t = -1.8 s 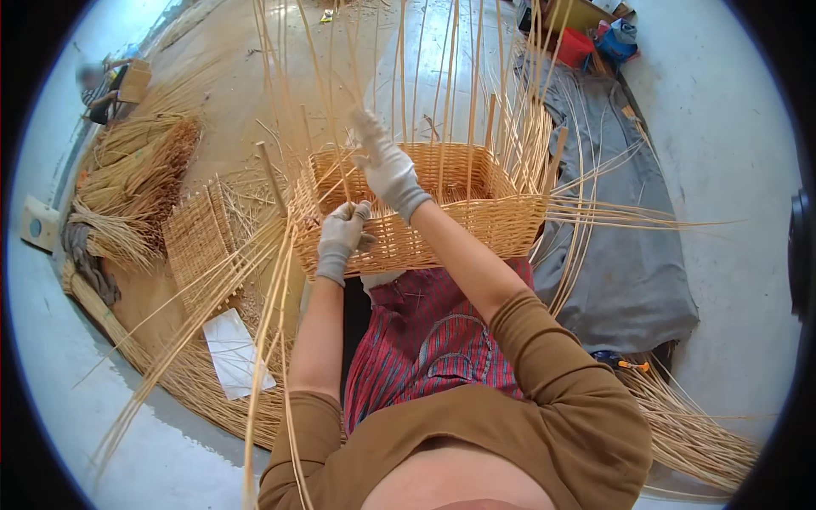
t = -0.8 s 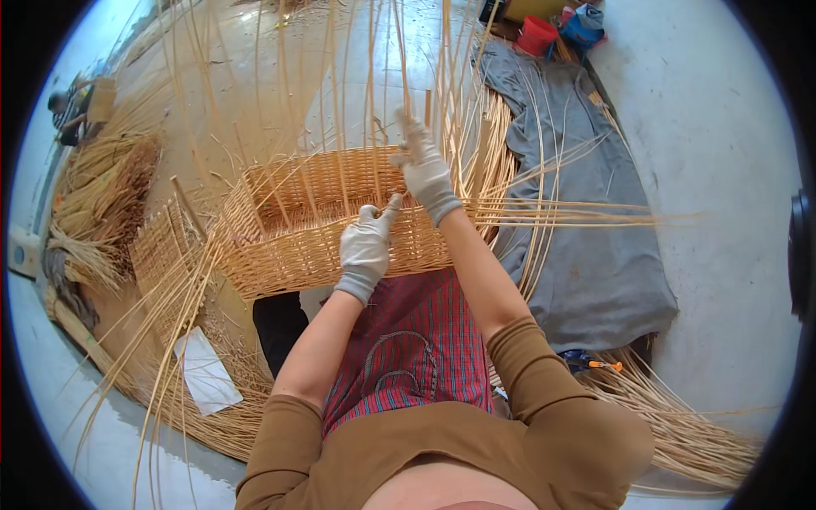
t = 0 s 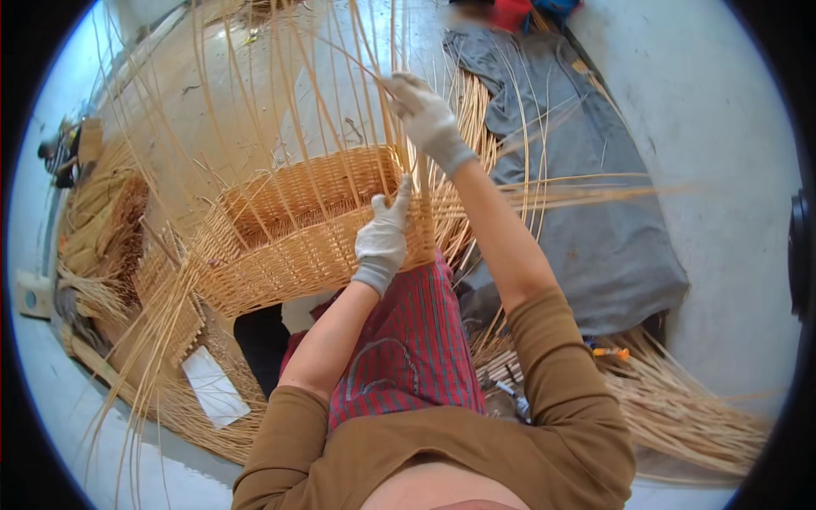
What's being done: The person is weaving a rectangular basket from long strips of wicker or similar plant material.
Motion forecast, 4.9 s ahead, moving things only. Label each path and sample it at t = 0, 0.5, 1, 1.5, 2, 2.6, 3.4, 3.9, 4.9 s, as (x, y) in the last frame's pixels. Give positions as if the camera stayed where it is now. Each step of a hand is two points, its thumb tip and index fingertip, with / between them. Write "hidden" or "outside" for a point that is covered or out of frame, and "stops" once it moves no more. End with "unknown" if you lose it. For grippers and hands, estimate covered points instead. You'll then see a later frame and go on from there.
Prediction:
rectangular wicker basket: (316, 232) (304, 229) (311, 230) (305, 224) (309, 226) (317, 242) (292, 262) (288, 259) (309, 246)
long wicker strip: (344, 55) (532, 192) hidden hidden hidden hidden hidden hidden hidden
long wicker strip: hidden hidden hidden hidden hidden hidden (197, 457) (399, 176) (304, 225)
left hand: (394, 224)/(405, 180) (390, 202)/(381, 181) (423, 132)/(400, 103) (341, 323)/(318, 281) (336, 321)/(318, 282) (262, 312)/(254, 303) (177, 337)/(189, 317) (229, 302)/(203, 286) (290, 276)/(287, 241)
right hand: (405, 108)/(389, 87) (391, 185)/(378, 165) (403, 174)/(420, 175) (405, 168)/(426, 178) (417, 193)/(436, 202) (443, 193)/(460, 194) (212, 399)/(184, 403) (297, 230)/(298, 227) (314, 204)/(316, 166)

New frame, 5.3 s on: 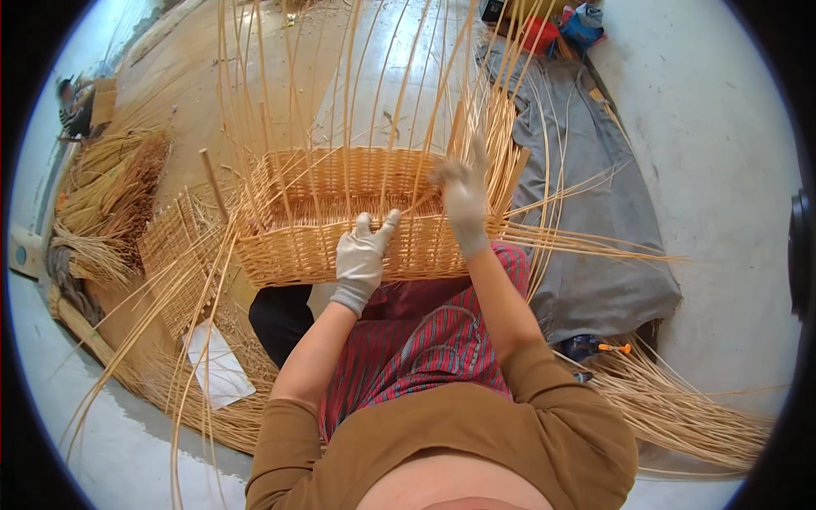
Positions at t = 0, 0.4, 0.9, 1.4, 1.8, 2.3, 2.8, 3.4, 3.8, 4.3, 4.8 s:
long wicker strip: (427, 198) (531, 237) (443, 138) (525, 95) (560, 200) (564, 200) hidden hidden hidden hidden hidden
long wicker strip: hidden hidden hidden hidden hidden hidden hidden (410, 217) (270, 148) (281, 166) (275, 195)
left hand: (372, 246)/(393, 212) (411, 236)/(414, 219) (406, 231)/(399, 184) (411, 233)/(404, 187) (442, 248)/(449, 203) (446, 239)/(454, 211) (233, 256)/(223, 250) (286, 243)/(266, 202) (269, 221)/(260, 213) (265, 217)/(261, 215) (260, 234)/(250, 226)
right hand: (446, 174)/(461, 151) (435, 207)/(437, 196) (442, 148)/(424, 165) (484, 123)/(468, 134) (476, 206)/(480, 190) (504, 235)/(502, 215) (316, 321)/(303, 311) (359, 221)/(353, 226) (280, 141)/(286, 89) (290, 162)/(291, 122) (282, 205)/(281, 188)

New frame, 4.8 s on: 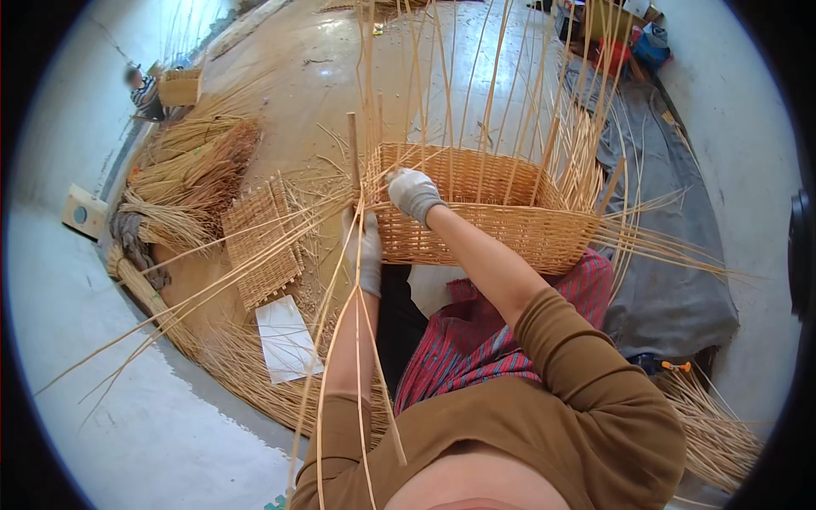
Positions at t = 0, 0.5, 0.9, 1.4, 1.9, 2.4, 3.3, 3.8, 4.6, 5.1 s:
long wicker strip: (383, 182) (465, 176) (556, 213) (494, 101) (553, 195) (635, 204) hidden hidden hidden hidden
long wicker strip: hidden hidden hidden hidden hidden hidden (355, 99) (412, 201) (558, 223) (505, 235)
left hand: (370, 212)/(359, 204) (431, 193)/(427, 198) (439, 187)/(427, 193) (475, 198)/(465, 175) (507, 233)/(529, 200) (559, 237)/(579, 211) (355, 222)/(353, 214) (371, 229)/(362, 208) (424, 198)/(419, 182) (454, 199)/(439, 179)
right hand: (389, 192)/(388, 177) (464, 163)/(464, 145) (499, 205)/(494, 200) (501, 164)/(513, 137) (566, 179)/(576, 163) (585, 206)/(597, 180) (368, 134)/(357, 155) (453, 190)/(438, 196) (513, 215)/(512, 206) (528, 220)/(523, 213)

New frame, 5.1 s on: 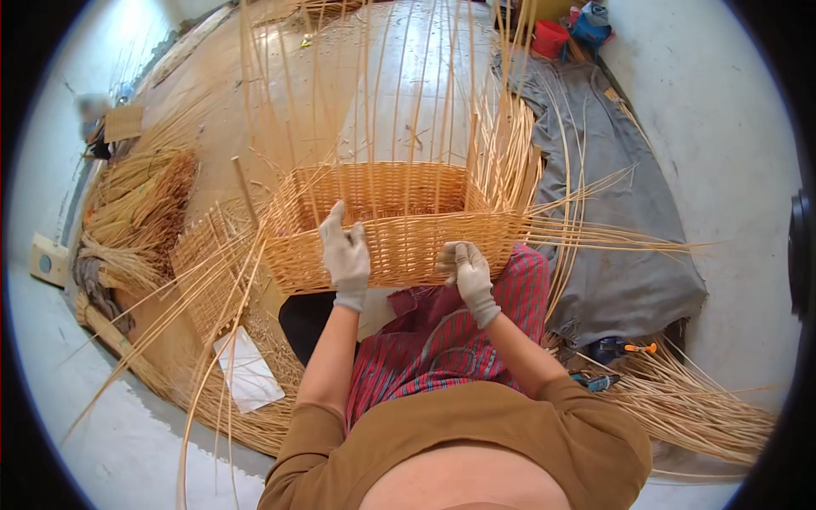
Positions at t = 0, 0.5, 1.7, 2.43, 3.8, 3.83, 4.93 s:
long wicker strip: (427, 247) (355, 119) (591, 241) hidden hidden hidden hidden
long wicker strip: hidden hidden hidden (320, 386) (354, 185) (370, 189) (582, 198)
left hand: (368, 219)/(349, 200) (373, 232)/(370, 186) (460, 247)/(473, 220) (295, 269)/(282, 263) (340, 256)/(342, 224) (339, 255)/(342, 223) (475, 241)/(491, 215)
right hand: (449, 229)/(446, 221) (379, 160)/(370, 178) (536, 251)/(535, 236) (285, 330)/(284, 318) (379, 178)/(373, 153) (386, 180)/(381, 152) (523, 192)/(515, 171)

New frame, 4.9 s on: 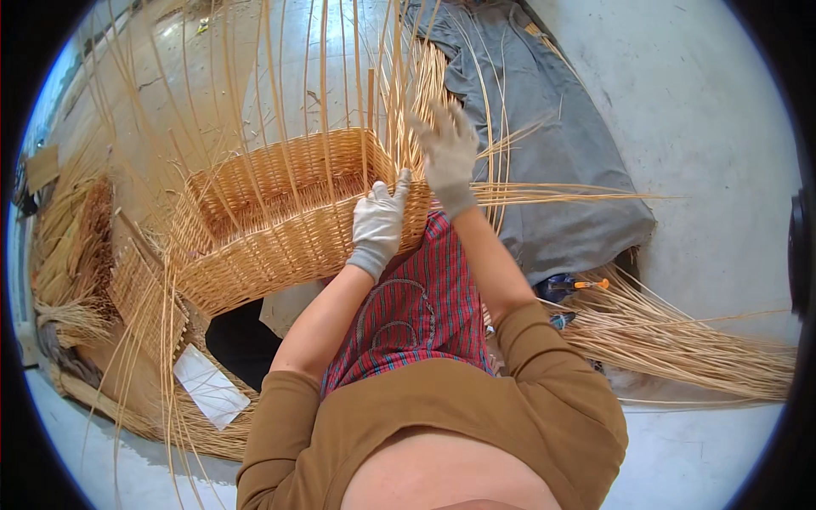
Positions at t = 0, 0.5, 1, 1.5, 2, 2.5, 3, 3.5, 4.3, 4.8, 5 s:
long wicker strip: hidden hidden (320, 269) (203, 182) (347, 208) (262, 148) (445, 168) (453, 177) (446, 163) (325, 125) (488, 152)
left hand: (390, 205)/(403, 175) (193, 281)/(184, 283) (212, 294)/(203, 288) (249, 260)/(213, 217) (265, 247)/(244, 211) (267, 244)/(259, 196) (300, 220)/(300, 198) (328, 199)/(337, 173) (250, 312)/(257, 286) (321, 240)/(312, 194) (322, 219)/(321, 179)
right hand: (435, 145)/(422, 124) (335, 250)/(316, 245) (262, 231)/(250, 238) (198, 149)/(190, 106) (305, 210)/(305, 197) (257, 136)/(261, 97) (373, 195)/(373, 176) (380, 191)/(375, 177) (374, 170)/(363, 171) (332, 127)/(330, 108) (418, 162)/(416, 153)

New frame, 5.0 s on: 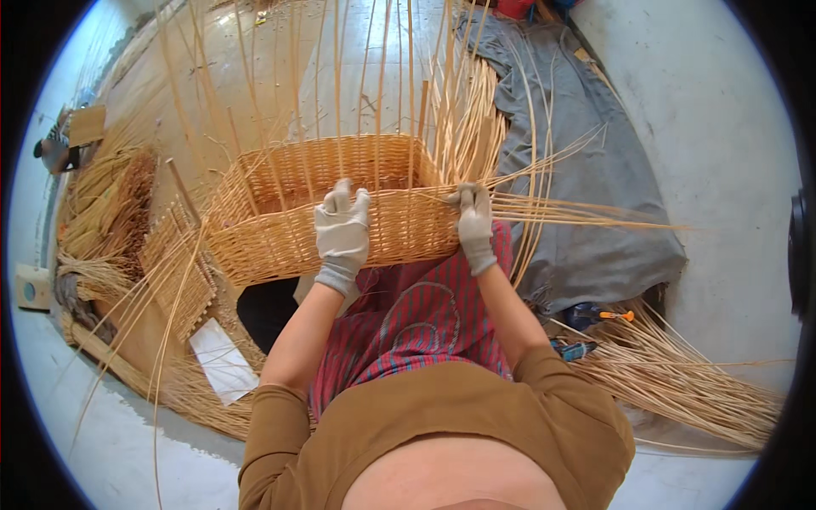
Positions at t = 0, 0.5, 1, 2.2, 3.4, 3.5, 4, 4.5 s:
rectangular wicker basket: (342, 210) (339, 211) (324, 212) (325, 208) (332, 214) (333, 214) (341, 204) (346, 207)
long wicker strip: (529, 168) (565, 216) hidden hidden hidden hidden hidden hidden
long wicker strip: hidden hidden hidden (344, 231) (434, 166) (539, 198) hidden hidden
long wicker strip: hidden hidden hidden hidden hidden hidden (210, 151) (221, 132)
left hand: (363, 214)/(367, 176) (415, 214)/(432, 184) (223, 241)/(216, 237) (239, 228)/(223, 226) (386, 219)/(404, 182) (388, 218)/(404, 187) (243, 253)/(222, 230) (245, 250)/(228, 224)
right hand: (461, 171)/(460, 162) (542, 224)/(550, 208) (263, 322)/(252, 321) (363, 226)/(363, 207) (441, 164)/(436, 141) (474, 188)/(471, 164) (211, 177)/(234, 144) (227, 160)/(270, 145)

